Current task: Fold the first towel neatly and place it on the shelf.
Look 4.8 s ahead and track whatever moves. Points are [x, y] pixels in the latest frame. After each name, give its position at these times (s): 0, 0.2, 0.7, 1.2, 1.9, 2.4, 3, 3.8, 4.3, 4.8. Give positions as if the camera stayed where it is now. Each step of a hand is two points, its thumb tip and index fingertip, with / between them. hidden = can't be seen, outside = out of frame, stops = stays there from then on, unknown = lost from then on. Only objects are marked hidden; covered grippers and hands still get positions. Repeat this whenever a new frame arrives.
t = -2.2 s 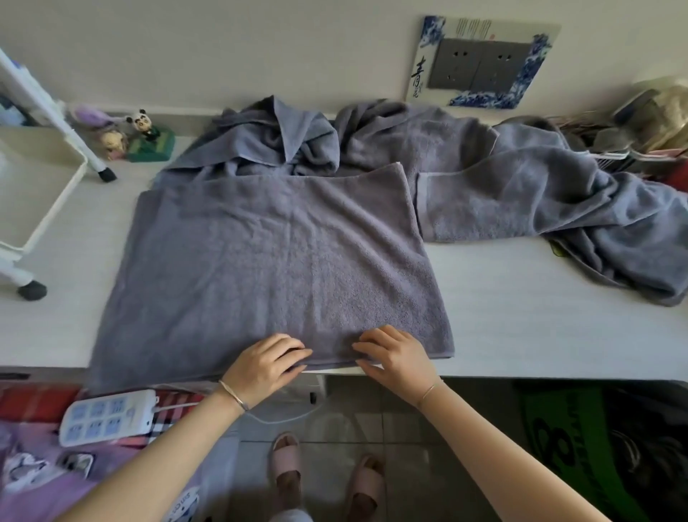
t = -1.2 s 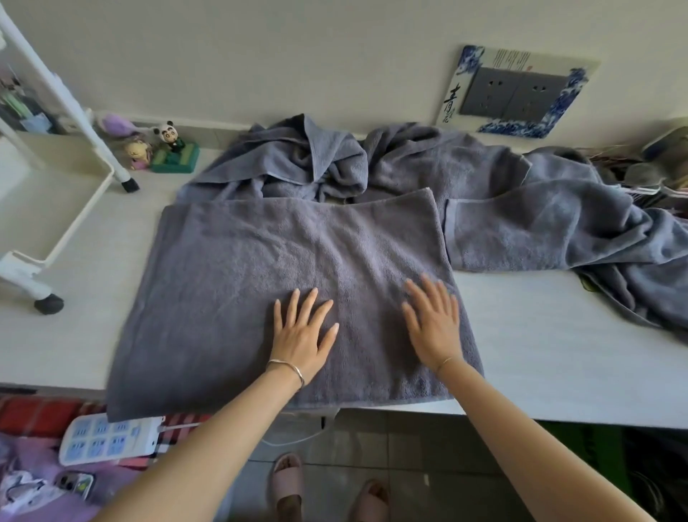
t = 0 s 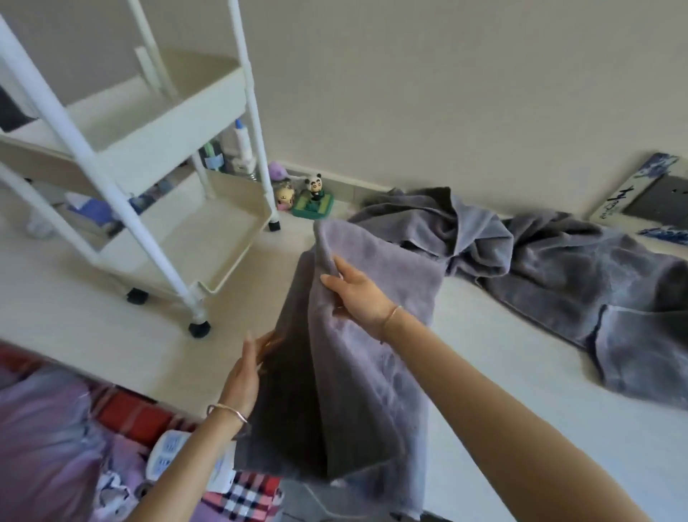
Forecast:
gray-purple towel: [360, 361] [343, 377] [380, 397] [424, 416] [434, 413] [450, 414] [431, 421] [438, 389] stops
left hand: [251, 332]/[281, 327] [247, 329]/[272, 334] [340, 355]/[321, 346] [436, 334]/[427, 306] [376, 311]/[364, 305] [355, 308]/[360, 310] [344, 319]/[343, 317] [361, 286]/[352, 283] [379, 312]/[365, 275] [409, 383]/[406, 358]
right hand: [325, 280]/[316, 260] [290, 316]/[298, 297] [404, 351]/[411, 332] [504, 400]/[508, 392] [521, 377]/[537, 368] [564, 355]/[552, 353] [542, 366]/[545, 368] [548, 344]/[549, 345] [524, 345]/[548, 328] [481, 395]/[497, 368]

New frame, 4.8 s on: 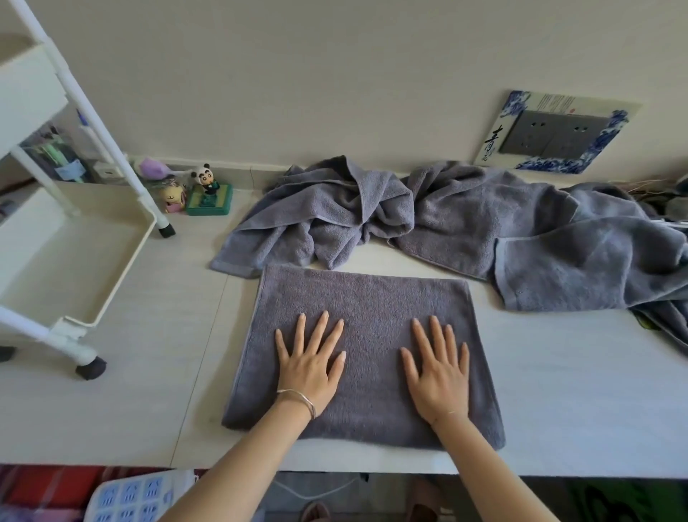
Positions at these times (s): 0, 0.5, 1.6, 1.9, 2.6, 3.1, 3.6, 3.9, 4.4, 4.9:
gray-purple towel: [365, 355] [365, 355] [366, 356] [356, 357] [310, 345] [305, 348] [300, 353] [300, 353] [299, 341] [357, 341]
left hand: [339, 358]/[334, 335] [343, 401]/[335, 370] [390, 384]/[378, 344] [294, 336]/[281, 317] [223, 331]/[257, 327] [227, 334]/[263, 328] [282, 320]/[282, 285] [292, 329]/[297, 295] [285, 314]/[288, 291] [342, 344]/[321, 337]
right hand: [404, 350]/[416, 320] [363, 394]/[372, 359] [460, 355]/[462, 351] [438, 319]/[430, 299] [259, 350]/[275, 312] [248, 362]/[261, 314] [322, 315]/[333, 287] [307, 327]/[322, 294] [306, 385]/[317, 357] [382, 322]/[380, 306]

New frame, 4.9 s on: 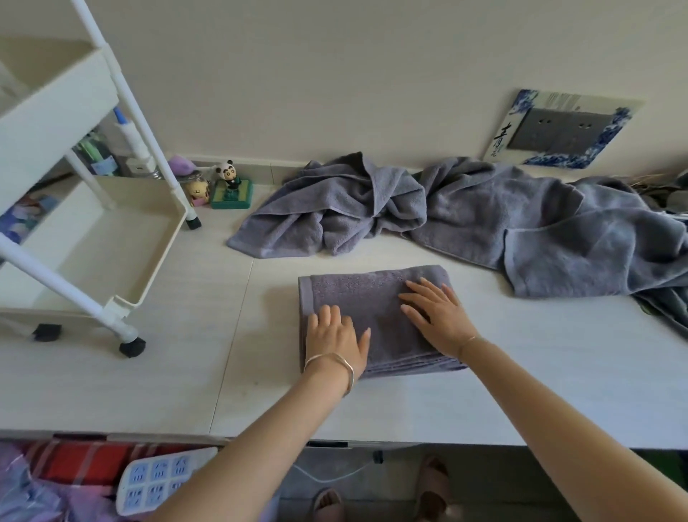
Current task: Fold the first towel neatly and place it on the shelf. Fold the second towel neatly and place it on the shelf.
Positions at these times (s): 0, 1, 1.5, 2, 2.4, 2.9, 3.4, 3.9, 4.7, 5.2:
gray-purple towel: [380, 321] [384, 326] [378, 133] outside outside outside outside outside outside outside
left hand: [365, 324]/[344, 319] [333, 316]/[289, 315] [295, 117]/[292, 123] unknown
right hand: [401, 304]/[397, 292] [427, 299]/[443, 319] [467, 100]/[464, 116] outside unknown

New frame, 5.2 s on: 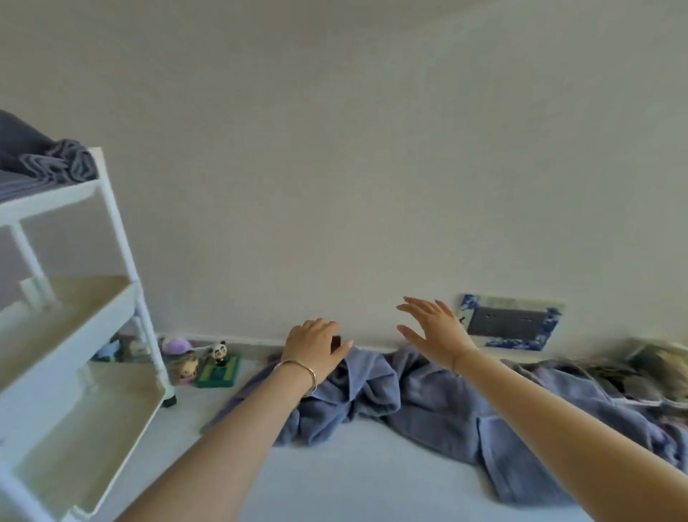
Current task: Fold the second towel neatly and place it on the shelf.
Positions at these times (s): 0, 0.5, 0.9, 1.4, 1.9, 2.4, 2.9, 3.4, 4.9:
blue-gray towel: [328, 396] [316, 385] [312, 384] [328, 403] [331, 388] [367, 438] [379, 497] [362, 498] [574, 510]
left hand: [351, 338]/[339, 324] [372, 374]/[351, 373] [368, 367]/[367, 377] [358, 327]/[357, 329] [351, 271]/[351, 282] [350, 300]/[345, 313] [405, 412]/[393, 404] [510, 488]/[499, 488] [585, 411]/[574, 414]
right hand: [397, 323]/[395, 304] [403, 394]/[402, 374] [378, 388]/[379, 349] [352, 374]/[343, 353] [379, 300]/[380, 306] [454, 352]/[491, 364] [459, 440]/[453, 431] [519, 520]/[509, 501] outside

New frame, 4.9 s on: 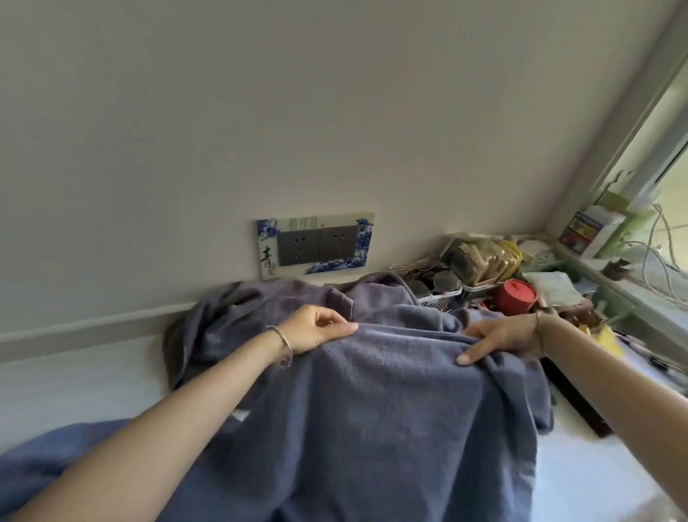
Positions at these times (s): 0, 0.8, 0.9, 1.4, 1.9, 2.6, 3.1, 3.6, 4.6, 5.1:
blue-gray towel: [344, 436] [345, 417] [339, 420] [278, 441] [259, 450] [182, 449] [83, 473] outside [134, 456] outside
left hand: [358, 329]/[352, 334] [327, 318]/[322, 319] [308, 323]/[302, 323] [144, 393]/[142, 393] [118, 434]/[111, 409] [33, 391]/outside outside outside outside outside
right hand: [459, 369]/[447, 368] [425, 295]/[432, 284] [404, 292]/[410, 281] [202, 382]/[210, 369] [182, 409]/[211, 412] [141, 346]/[155, 337] outside outside outside outside

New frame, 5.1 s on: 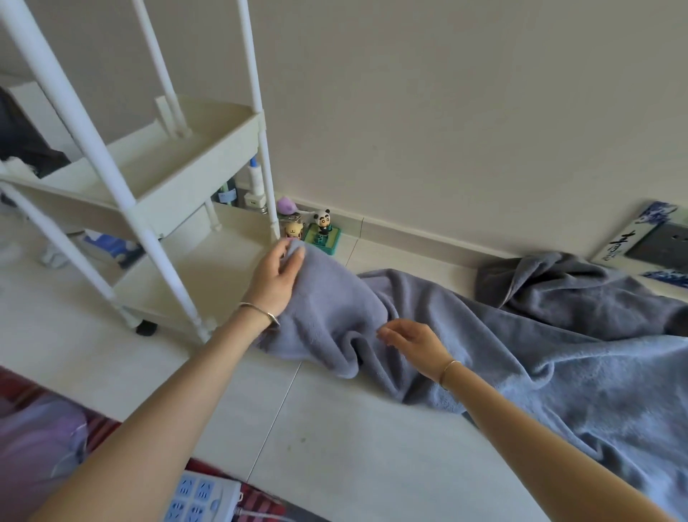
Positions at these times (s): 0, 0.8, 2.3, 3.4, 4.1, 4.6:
blue-gray towel: [495, 361] [514, 389] [679, 454] outside [578, 415] [525, 378]
left hand: [303, 248]/[301, 259] [506, 363]/[496, 341] outside outside [496, 320]/[493, 304] [478, 290]/[467, 270]
right hand: [382, 331]/[378, 335] [553, 397]/[552, 388] outside outside [666, 341]/[664, 331] [644, 311]/[642, 301]

